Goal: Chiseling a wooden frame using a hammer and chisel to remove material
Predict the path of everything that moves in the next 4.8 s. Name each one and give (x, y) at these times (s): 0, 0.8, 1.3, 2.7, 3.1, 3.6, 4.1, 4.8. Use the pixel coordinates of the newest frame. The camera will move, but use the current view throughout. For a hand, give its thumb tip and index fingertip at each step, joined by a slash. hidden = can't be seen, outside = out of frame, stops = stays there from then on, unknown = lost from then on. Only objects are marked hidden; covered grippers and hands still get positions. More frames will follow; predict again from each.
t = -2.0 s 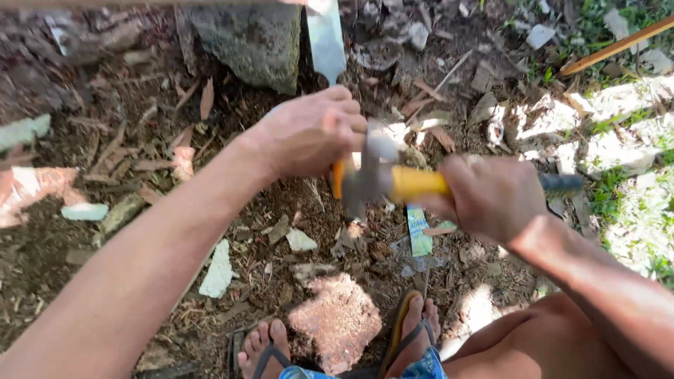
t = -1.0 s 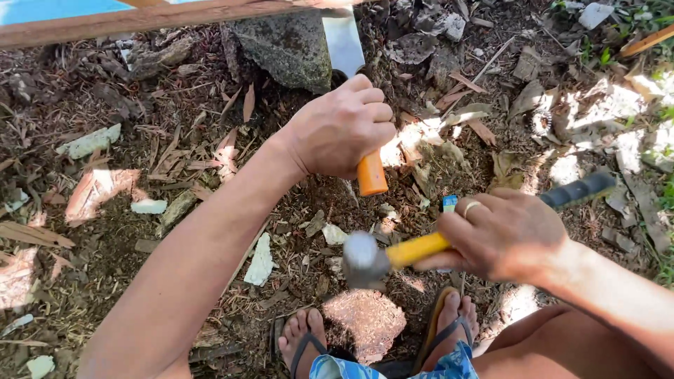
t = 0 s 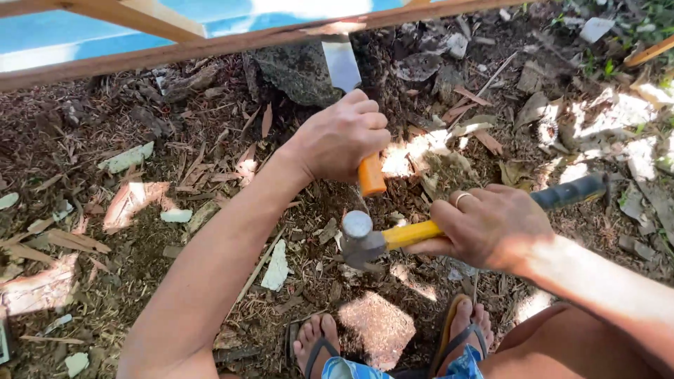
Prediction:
chisel with orange handle: (370, 171) (356, 170) (379, 155) (338, 179) (334, 146) (328, 175) (329, 170) (292, 174)
claw hammer with yellow and black handle: (424, 231) (409, 221) (420, 218) (410, 244) (403, 186) (393, 271) (369, 261) (359, 268)
left hand: (380, 157)/(369, 154) (368, 143)/(356, 148) (391, 138)/(380, 141) (352, 150)/(339, 155) (359, 129)/(340, 136) (337, 152)/(327, 153) (340, 147)/(327, 151) (308, 153)/(294, 157)
right hand: (417, 252)/(453, 223) (404, 240)/(434, 215) (412, 238)/(434, 191) (409, 236)/(432, 213) (392, 204)/(430, 182) (395, 285)/(410, 241) (366, 281)/(393, 239) (352, 296)/(380, 251)

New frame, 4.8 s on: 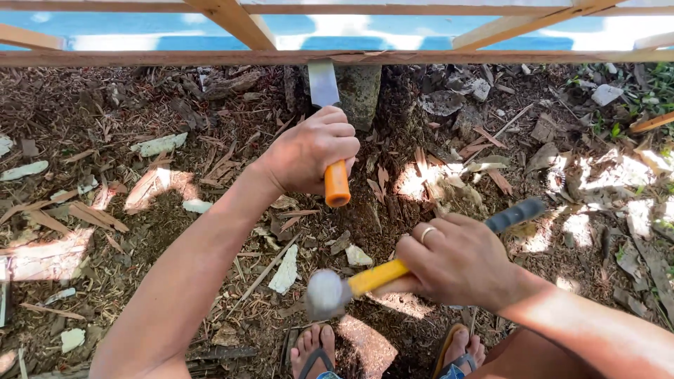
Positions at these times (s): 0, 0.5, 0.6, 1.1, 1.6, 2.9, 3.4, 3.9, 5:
chisel with orange handle: (336, 178) (320, 171) (327, 179) (452, 123) (474, 78) (478, 85) (438, 131) (437, 94) (427, 92)
claw hammer with yellow and black handle: (390, 272) (368, 207) (364, 216) (535, 225) (566, 245) (543, 211) (472, 194) (528, 258) (496, 226)
left hand: (354, 161)/(341, 163) (329, 160)/(327, 163) (341, 156)/(333, 160) (445, 131)/(451, 121) (454, 73)/(462, 56) (470, 57)/(465, 54) (451, 107)/(437, 110) (445, 61)/(426, 60) (424, 54)/(421, 66)
right hand: (382, 297)/(410, 259) (359, 225)/(392, 208) (357, 232)/(393, 216) (536, 240)/(524, 287) (582, 252)/(542, 273) (492, 202)/(493, 215) (479, 186)/(464, 232) (544, 308)/(514, 249) (497, 244)/(489, 229)

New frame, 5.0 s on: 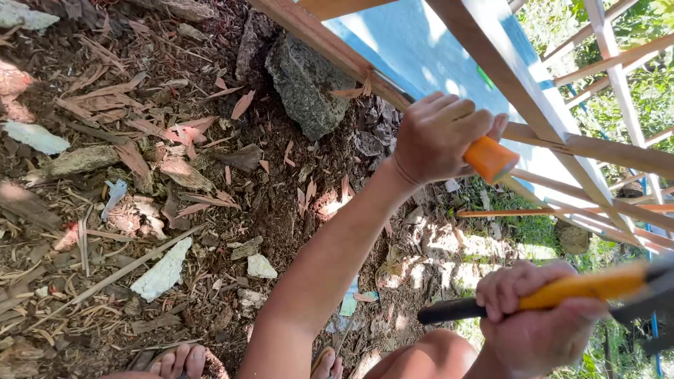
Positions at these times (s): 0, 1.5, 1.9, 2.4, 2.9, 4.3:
chisel with orange handle: (484, 156) (476, 171) (502, 152) (480, 159) (516, 183) (510, 187)
claw hammer with yellow and black handle: (563, 291) (484, 227) (495, 233) (511, 253) (539, 278) (546, 285)
left hand: (507, 129)/(484, 133) (501, 138)/(472, 152) (512, 130)/(489, 134) (501, 133)/(475, 138) (533, 157)/(513, 160) (524, 160)/(509, 163)
right hand: (602, 311)/(524, 286) (493, 237)/(454, 262) (500, 248)/(458, 264) (480, 249)/(485, 253) (567, 284)/(512, 280) (565, 295)/(520, 286)

